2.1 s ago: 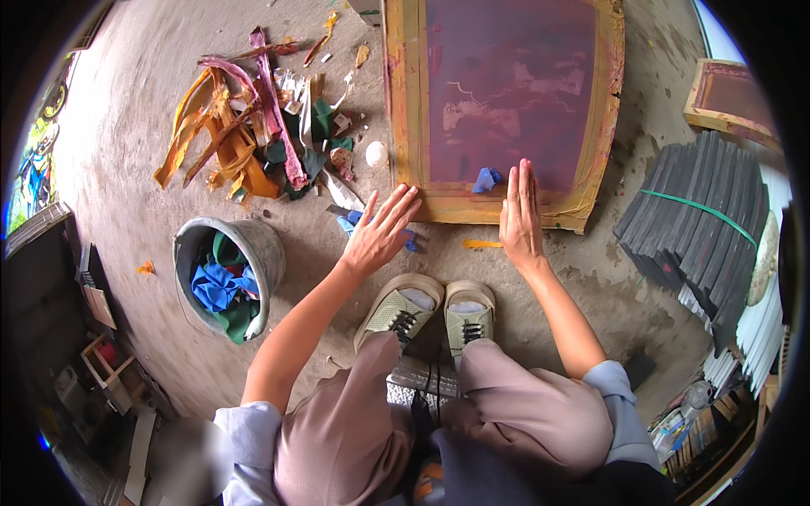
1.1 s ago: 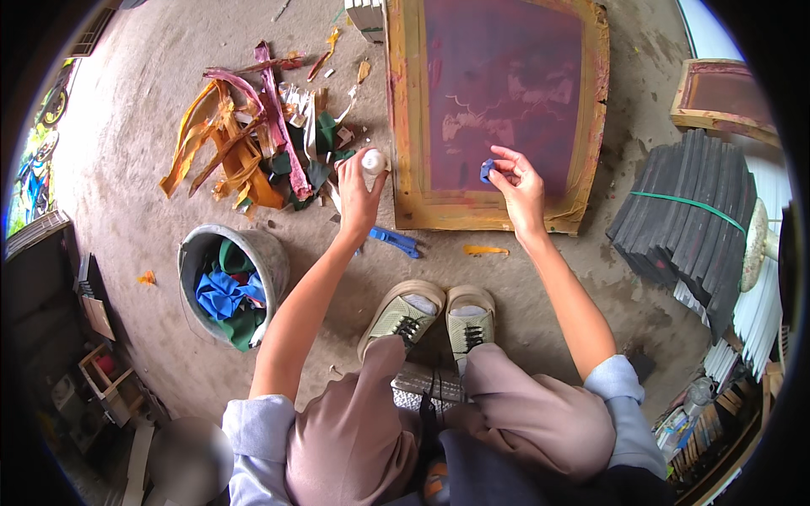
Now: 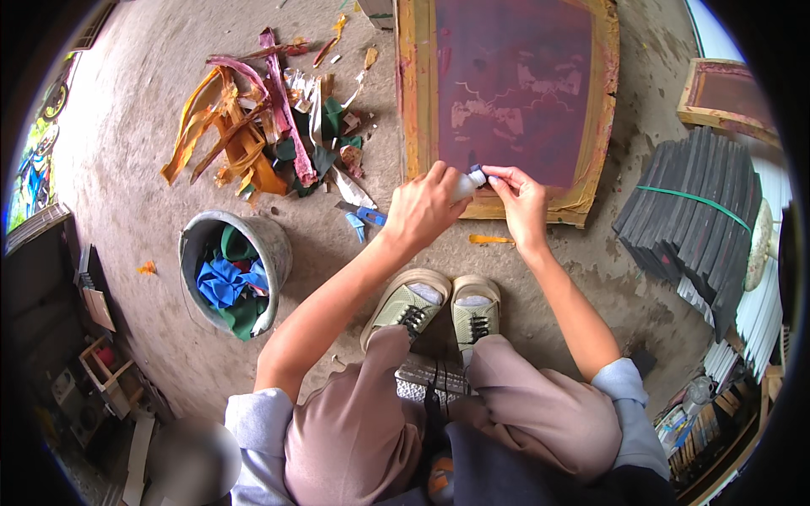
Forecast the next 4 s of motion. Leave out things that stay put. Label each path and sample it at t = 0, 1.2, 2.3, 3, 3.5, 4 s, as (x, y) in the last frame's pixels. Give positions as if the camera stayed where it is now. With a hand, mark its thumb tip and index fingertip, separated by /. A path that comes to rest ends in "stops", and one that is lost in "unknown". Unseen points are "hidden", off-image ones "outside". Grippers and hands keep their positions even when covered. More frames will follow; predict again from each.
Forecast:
small dark blue rag: (477, 171) hidden (480, 148) (462, 162) (450, 172) (447, 171)
small white plastic bottle: (464, 186) (374, 168) stops
left hand: (464, 201)/(453, 177) (393, 177)/(368, 144) (414, 217)/(427, 175) (416, 220)/(430, 177) stops
right hand: (489, 176)/(482, 167) (464, 196)/(464, 163) (475, 188)/(473, 154) (473, 181)/(474, 143) (459, 200)/(444, 170) (448, 210)/(435, 177)

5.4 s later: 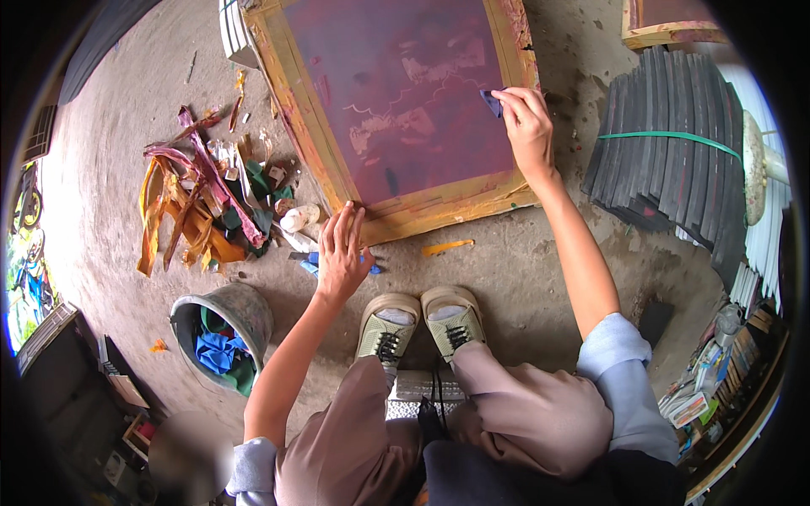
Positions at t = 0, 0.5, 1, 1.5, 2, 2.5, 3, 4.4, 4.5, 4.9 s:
small dark blue rag: (491, 102) (479, 94) (485, 95) (491, 96) (363, 167) (375, 191) (392, 222) stops
light blue cloth: hidden hidden hidden hidden hidden hidden hidden (209, 336) (215, 321) (470, 180)
left hand: (362, 249)/(360, 208) (365, 247)/(363, 208) (364, 247)/(364, 206) (366, 247)/(368, 206) (369, 251)/(354, 207) (357, 241)/(365, 201) (323, 264)/(316, 237) (215, 339)/(203, 314) (215, 325)/(216, 309) (373, 219)/(357, 216)
right hand: (508, 102)/(498, 88) (455, 136)/(458, 104) (458, 155)/(447, 127) (475, 137)/(475, 104) (379, 208)/(356, 180) (401, 227)/(378, 201) (410, 199)/(377, 191) (191, 332)/(192, 320) (200, 319)/(197, 301) (474, 176)/(481, 172)

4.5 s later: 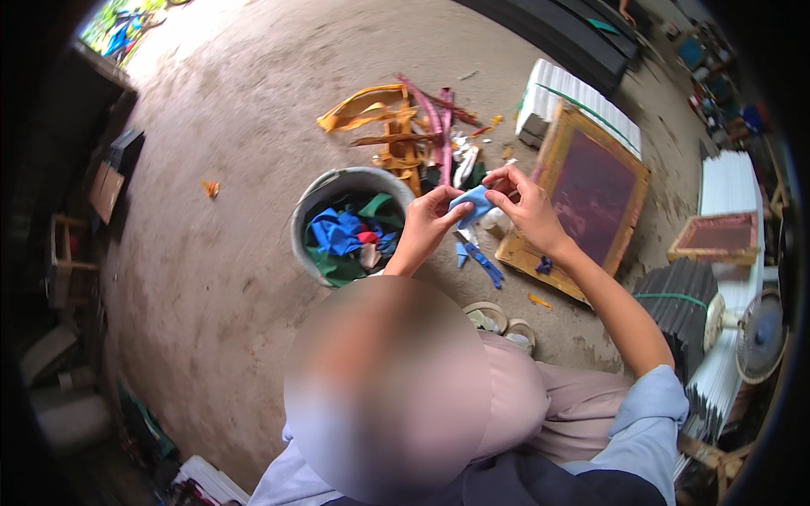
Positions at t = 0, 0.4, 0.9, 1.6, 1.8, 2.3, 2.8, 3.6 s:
light blue cloth: (472, 205) (583, 266) (598, 245) (536, 245) (577, 231) (566, 207) (540, 230) (586, 247)
left hand: (471, 207)/(467, 202) (553, 245)/(541, 239) (514, 264)/(518, 255) (512, 261)/(521, 241) (514, 264)/(527, 242) (504, 274)/(522, 257) (502, 266)/(518, 243) (505, 265)/(529, 246)
right hand: (486, 193)/(486, 185) (587, 264)/(589, 265) (590, 248)/(602, 239) (522, 262)/(530, 241) (563, 244)/(576, 227) (561, 220)/(567, 204) (513, 248)/(532, 223) (566, 255)/(582, 241)

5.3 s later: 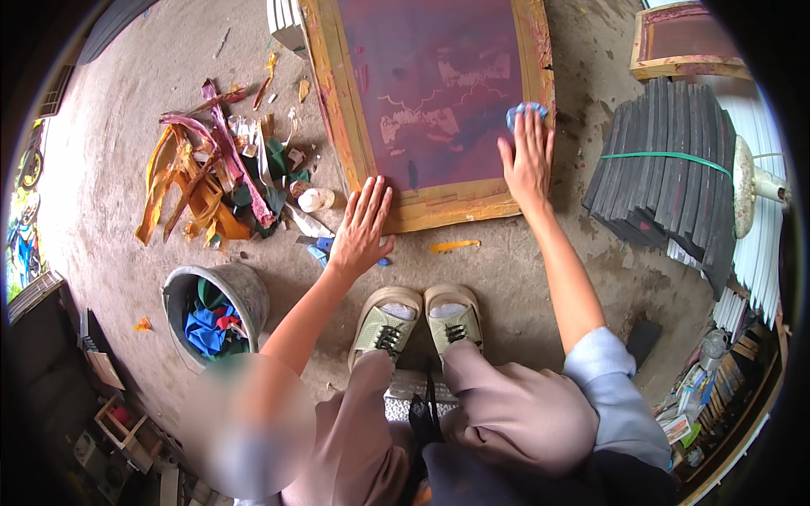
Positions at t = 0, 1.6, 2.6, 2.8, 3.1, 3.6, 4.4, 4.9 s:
small dark blue rag: (382, 209) (382, 209) (382, 209) (382, 209) (379, 224) (429, 186) (449, 141) (437, 155)
small white plastic bottle: (316, 200) (316, 200) (316, 200) (316, 200) (316, 200) (322, 212) (440, 207) (389, 187)
light blue cloth: (525, 115) (470, 298) (316, 248) (329, 241) (322, 238) hidden hidden (315, 242)
left hand: (393, 238)/(388, 187) (438, 228)/(436, 195) (307, 238)/(303, 223) (324, 244)/(324, 234) (326, 229)/(314, 214) (343, 211)/(322, 195) (439, 223)/(407, 194) (388, 203)/(369, 182)
right hand: (494, 144)/(518, 108) (478, 228)/(488, 212) (413, 222)/(413, 212) (374, 250)/(370, 235) (361, 244)/(360, 236) (415, 191)/(414, 182) (460, 177)/(447, 162) (429, 172)/(418, 162)

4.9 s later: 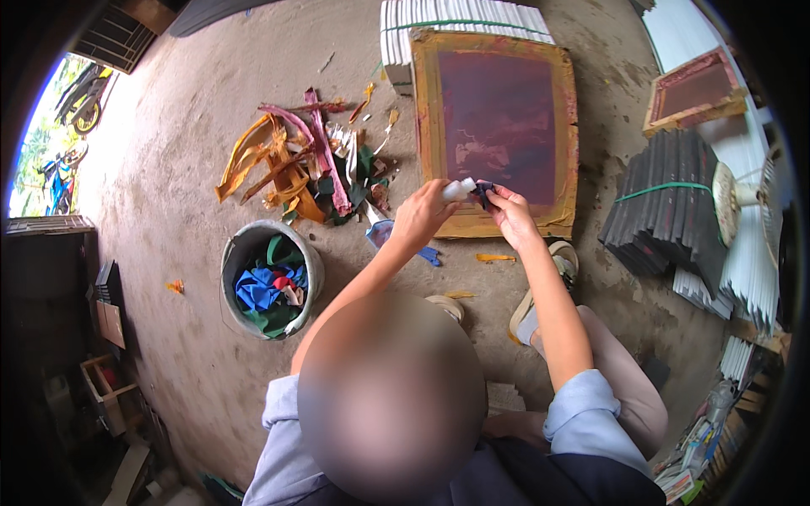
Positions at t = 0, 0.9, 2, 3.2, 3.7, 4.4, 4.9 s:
small dark blue rag: (483, 192) (496, 186) (537, 196) hidden (559, 107) (517, 102) (486, 100)
small white plastic bottle: (458, 190) (392, 195) stops
left hand: (453, 205)/(441, 188) (438, 197)/(432, 166) (440, 193)/(430, 168) (450, 199)/(437, 175) (451, 199)/(439, 175) (437, 197)/(431, 167) (439, 198)/(429, 167)
right hand: (484, 191)/(476, 183) (488, 219)/(498, 193) (517, 221)/(529, 197) (520, 169)/(522, 144) (522, 140)/(531, 118) (506, 123)/(505, 101) (494, 127)/(494, 107)

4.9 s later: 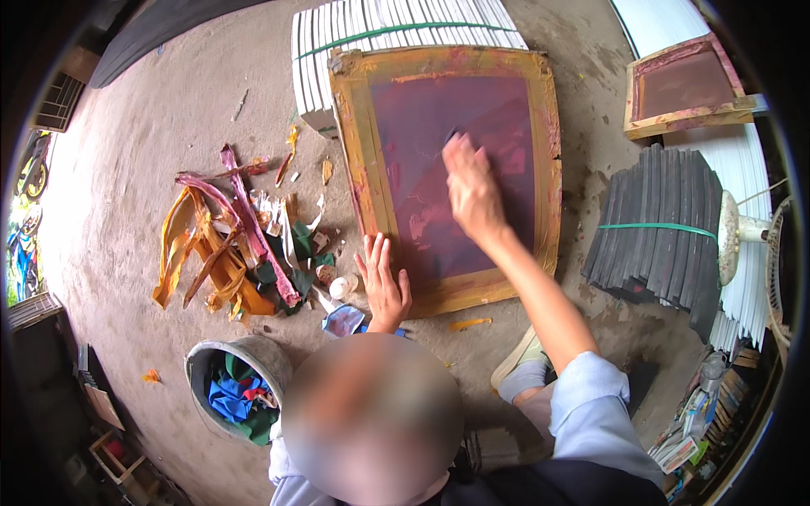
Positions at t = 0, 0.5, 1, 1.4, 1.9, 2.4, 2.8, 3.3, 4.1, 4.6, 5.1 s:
small dark blue rag: (454, 135) (441, 209) (426, 285) stops
light blue cloth: (344, 321) (344, 321) (351, 319) (365, 329) (582, 133) (433, 148) (520, 122) (443, 190) (482, 183) (457, 208) (455, 194)
left hand: (406, 268)/(390, 236) (402, 265)/(395, 232) (355, 319)/(338, 307) (374, 323)/(366, 310) (397, 235)/(374, 214) (365, 232)/(352, 213) (372, 226)/(359, 211) (385, 223)/(356, 212) (388, 230)/(354, 208) stops
right hand: (466, 168)/(465, 140) (430, 294)/(419, 271) (410, 311)/(394, 296) (380, 325)/(377, 293) (566, 133)/(572, 125) (428, 189)/(434, 155) (477, 157)/(491, 124) (448, 224)/(452, 193) (460, 224)/(468, 194) (456, 242)/(455, 212) (458, 229)/(455, 199)

